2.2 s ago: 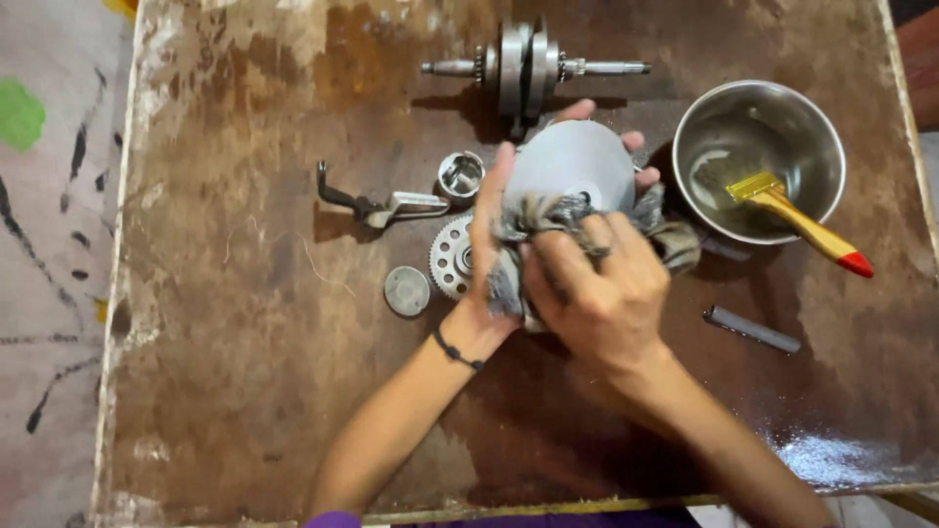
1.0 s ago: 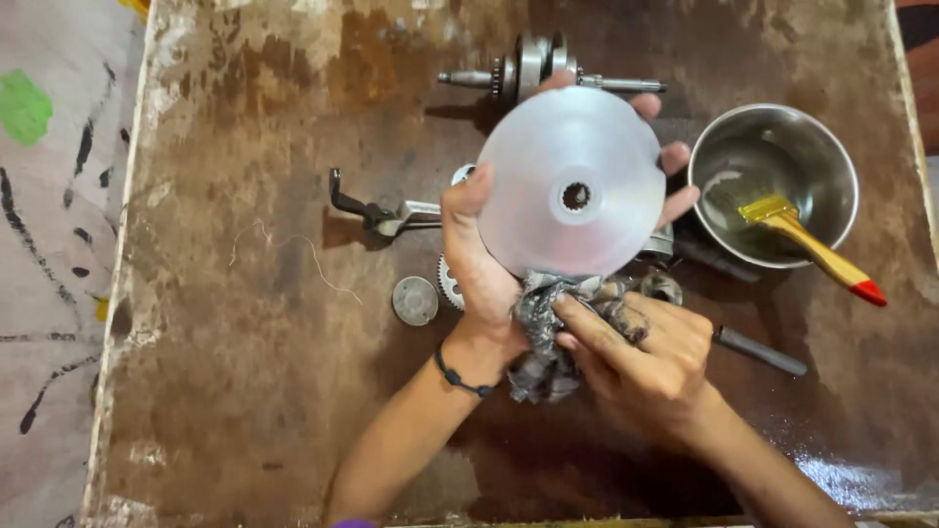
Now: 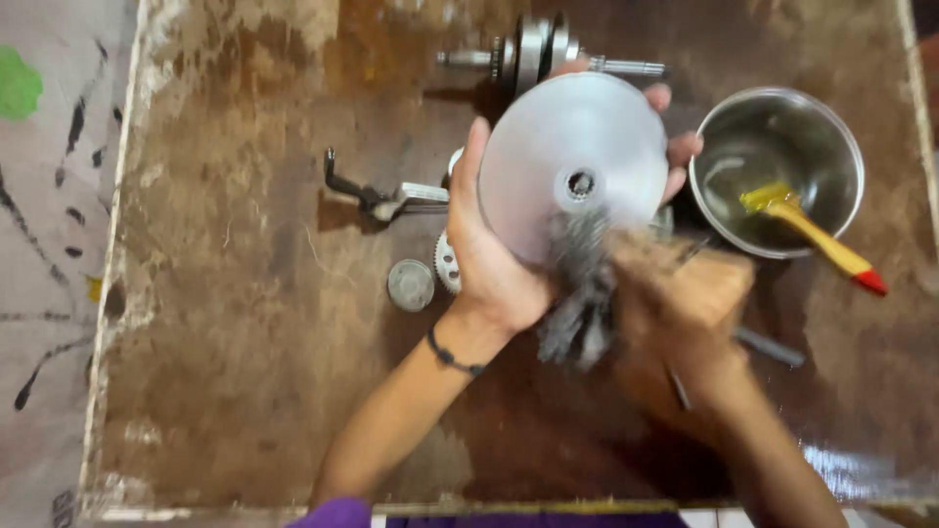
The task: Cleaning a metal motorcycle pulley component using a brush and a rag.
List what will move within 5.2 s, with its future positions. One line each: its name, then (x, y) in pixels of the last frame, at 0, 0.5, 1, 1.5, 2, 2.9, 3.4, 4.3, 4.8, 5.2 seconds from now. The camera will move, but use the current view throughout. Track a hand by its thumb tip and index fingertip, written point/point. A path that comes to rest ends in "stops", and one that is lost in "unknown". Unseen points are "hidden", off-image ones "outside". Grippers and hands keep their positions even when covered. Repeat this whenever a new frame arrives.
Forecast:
silver finned pulley disc: (574, 170) (570, 161) (567, 171) (578, 163) (573, 171) (593, 167) (625, 191) (729, 107) (695, 127) (746, 79)
dirty gray rag: (581, 286) (567, 292) (583, 269) (613, 236) (609, 223) (580, 187) (718, 115) (661, 189) (662, 144) (742, 96)
left hand: (470, 118)/(583, 78) (457, 116)/(567, 78) (459, 105)/(580, 60) (468, 97)/(605, 54) (489, 117)/(592, 78) (531, 126)/(622, 97) (566, 131)/(652, 93) (582, 109)/(618, 120) (511, 47)/(562, 60) (713, 173)/(725, 60)
right hand: (633, 244)/(623, 228) (566, 279)/(606, 202) (635, 268)/(616, 222) (647, 259)/(635, 206) (624, 237)/(625, 186) (588, 232)/(592, 163) (671, 178)/(699, 135) (716, 181)/(700, 173) (715, 169)/(697, 139) (714, 209)/(781, 175)

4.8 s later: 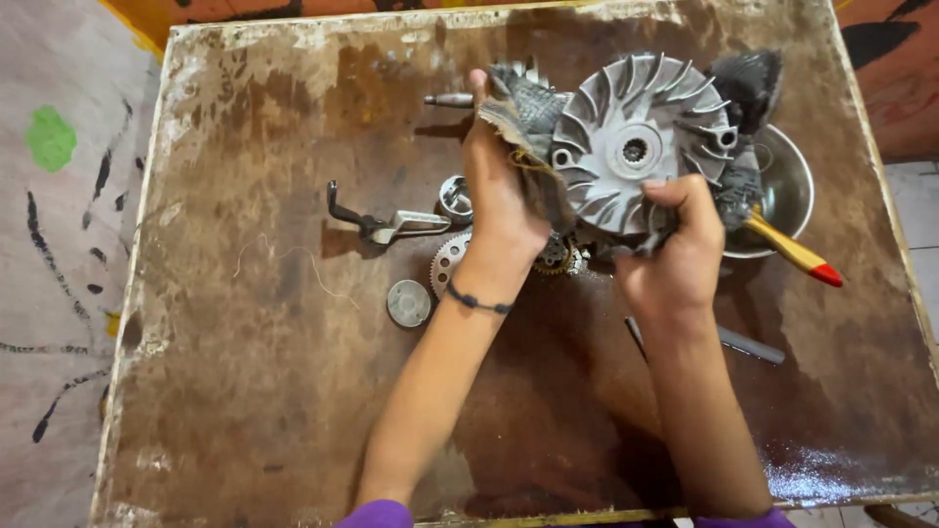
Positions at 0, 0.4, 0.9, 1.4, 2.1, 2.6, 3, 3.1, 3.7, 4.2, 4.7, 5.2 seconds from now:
silver finned pulley disc: (644, 145) (687, 102) (698, 139) (699, 145) (538, 179) (494, 241) (528, 318) (534, 334) (499, 303) (491, 277) (494, 260) (505, 284)
dirty gray rag: (616, 161) (677, 116) (664, 176) (605, 107) (605, 114) (699, 215) (724, 235) (738, 230) (723, 214) (542, 297) (542, 322) (507, 391)
left hand: (478, 89)/(523, 96) (653, 180)/(647, 87) (653, 228)/(664, 199) (564, 96)/(548, 45) (455, 128)/(548, 119) (430, 217)/(484, 147) (441, 282)/(508, 236) (442, 286)/(508, 238) (444, 292)/(470, 230) (435, 250)/(499, 207) (424, 241)/(502, 168) (426, 260)/(504, 201)
right hand: (666, 180)/(647, 155) (676, 217)/(729, 182) (895, 86)/(805, 34) (766, 150)/(721, 114) (558, 210)/(554, 170) (795, 188)/(796, 150) (841, 188)/(811, 164) (831, 194)/(801, 170) (809, 220)/(768, 199) (578, 327)/(590, 260) (530, 337)/(562, 260) (544, 357)/(538, 318)

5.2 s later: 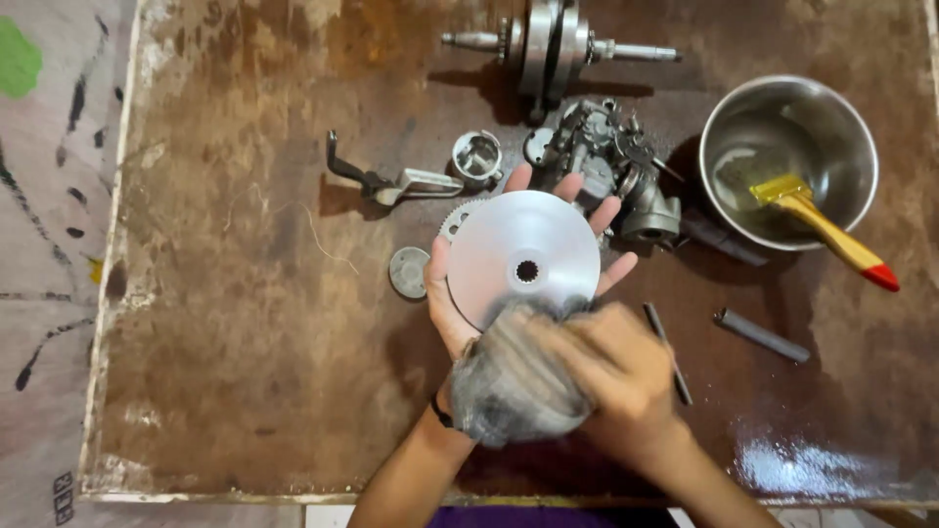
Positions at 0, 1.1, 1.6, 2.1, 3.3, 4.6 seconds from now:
silver finned pulley disc: (524, 265) (532, 273) (519, 269) (544, 291) (529, 280) (533, 284)
dirty gray rag: (516, 378) (522, 396) (695, 261) (609, 291) (565, 374) (588, 311)
left hand: (434, 235)/(529, 164) (445, 242)/(533, 181) (434, 245)/(520, 182) (467, 253)/(568, 204) (442, 240)/(543, 179) (460, 253)/(564, 200)
right hand: (558, 342)/(558, 303) (568, 362)/(574, 326) (692, 294)/(703, 260) (592, 343)/(653, 243) (569, 384)/(562, 340) (588, 378)/(576, 274)

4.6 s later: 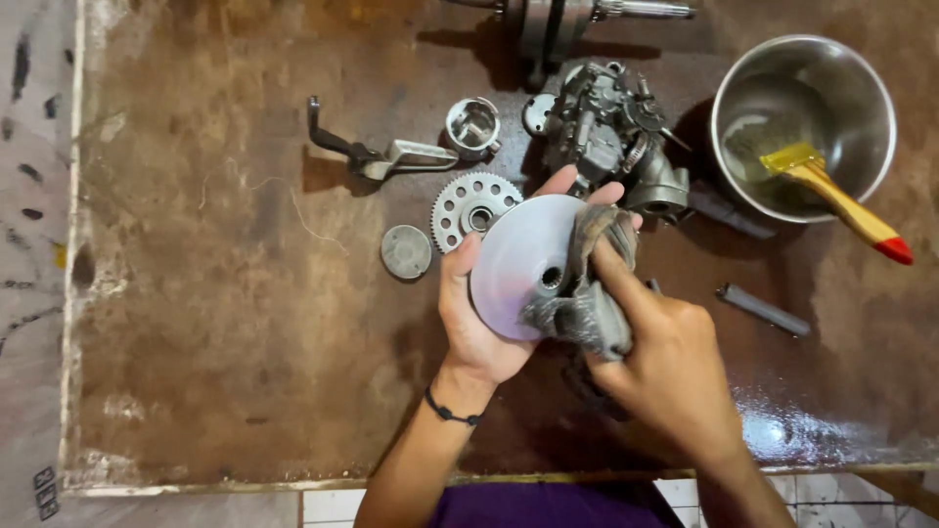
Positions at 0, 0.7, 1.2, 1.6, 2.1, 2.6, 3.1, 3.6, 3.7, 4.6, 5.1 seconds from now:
silver finned pulley disc: (537, 268) (530, 252) (534, 250) (538, 253) (542, 250) (515, 253) (520, 255) (523, 258) (518, 256) (529, 260) (538, 271)
dirty gray rag: (590, 293) (554, 366) (534, 368) (594, 329) (608, 322) (589, 304) (598, 301) (605, 303) (558, 346) (554, 316) (548, 316)
left hand: (459, 235)/(570, 176) (444, 216)/(542, 153) (445, 218)/(537, 151) (448, 219)/(546, 161) (449, 215)/(545, 159) (428, 220)/(514, 159) (432, 221)/(526, 160) (439, 219)/(536, 162) (434, 222)/(524, 162) (460, 215)/(559, 174) (474, 226)/(576, 189)
right hand: (587, 363)/(579, 256) (584, 390)/(552, 317) (563, 398)/(521, 316) (583, 361)/(578, 292) (591, 353)/(583, 294) (590, 357)/(567, 287) (596, 349)/(577, 284) (598, 357)/(575, 283) (578, 369)/(551, 294) (576, 367)/(522, 286) (563, 352)/(515, 278)

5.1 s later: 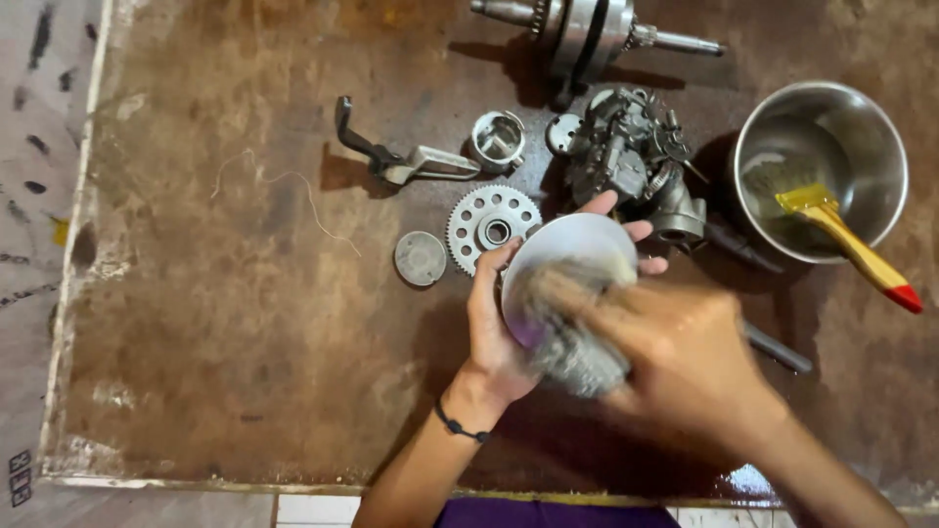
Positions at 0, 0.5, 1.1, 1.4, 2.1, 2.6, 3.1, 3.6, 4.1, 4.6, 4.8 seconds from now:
dirty gray rag: (575, 326) (570, 300) (583, 296) (569, 331) (608, 294) (593, 296) (597, 296) (576, 327) (586, 325) (584, 358) (585, 351)
left hand: (509, 228)/(615, 199) (496, 228)/(602, 192) (485, 238)/(594, 186) (470, 237)/(571, 179) (462, 240)/(581, 182) (489, 253)/(586, 186) (502, 246)/(598, 193) (499, 240)/(586, 185) (496, 251)/(570, 199) (488, 239)/(586, 176) (477, 235)/(579, 173)
right hand: (585, 362)/(546, 285) (574, 327)/(536, 271) (569, 312)/(559, 235) (568, 333)/(552, 265) (592, 337)/(585, 263) (578, 325)/(565, 261) (556, 362)/(525, 299) (518, 410)/(490, 339) (534, 401)/(508, 309) (565, 401)/(557, 326) (572, 361)/(576, 297)

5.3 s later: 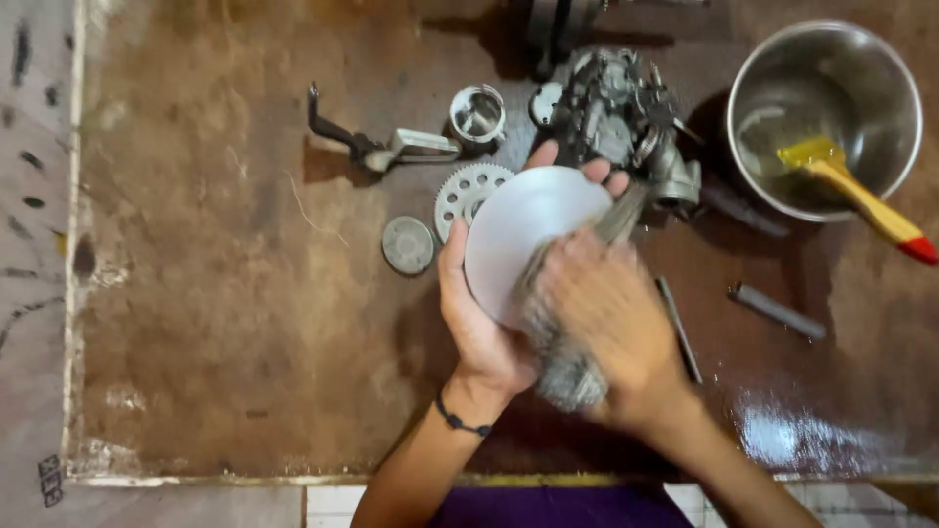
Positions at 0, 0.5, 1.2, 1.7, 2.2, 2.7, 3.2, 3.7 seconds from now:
silver finned pulley disc: (540, 246) (543, 253) (547, 262) (561, 270) (578, 276) (583, 281) (573, 287) (576, 289)
dirty gray rag: (572, 315) (578, 290) (598, 320) (635, 306) (649, 297) (618, 308) (593, 357) (596, 339)
left hand: (448, 214)/(555, 145) (502, 237)/(587, 192) (459, 222)/(564, 151) (482, 223)/(583, 172) (498, 227)/(605, 188) (516, 284)/(587, 188) (509, 236)/(599, 194) (519, 249)/(598, 217)
right hand: (564, 339)/(556, 261) (551, 313)/(539, 232) (566, 336)/(551, 295) (594, 331)/(567, 310) (592, 325)/(589, 284) (602, 319)/(604, 252) (575, 370)/(548, 314) (562, 350)/(552, 277)

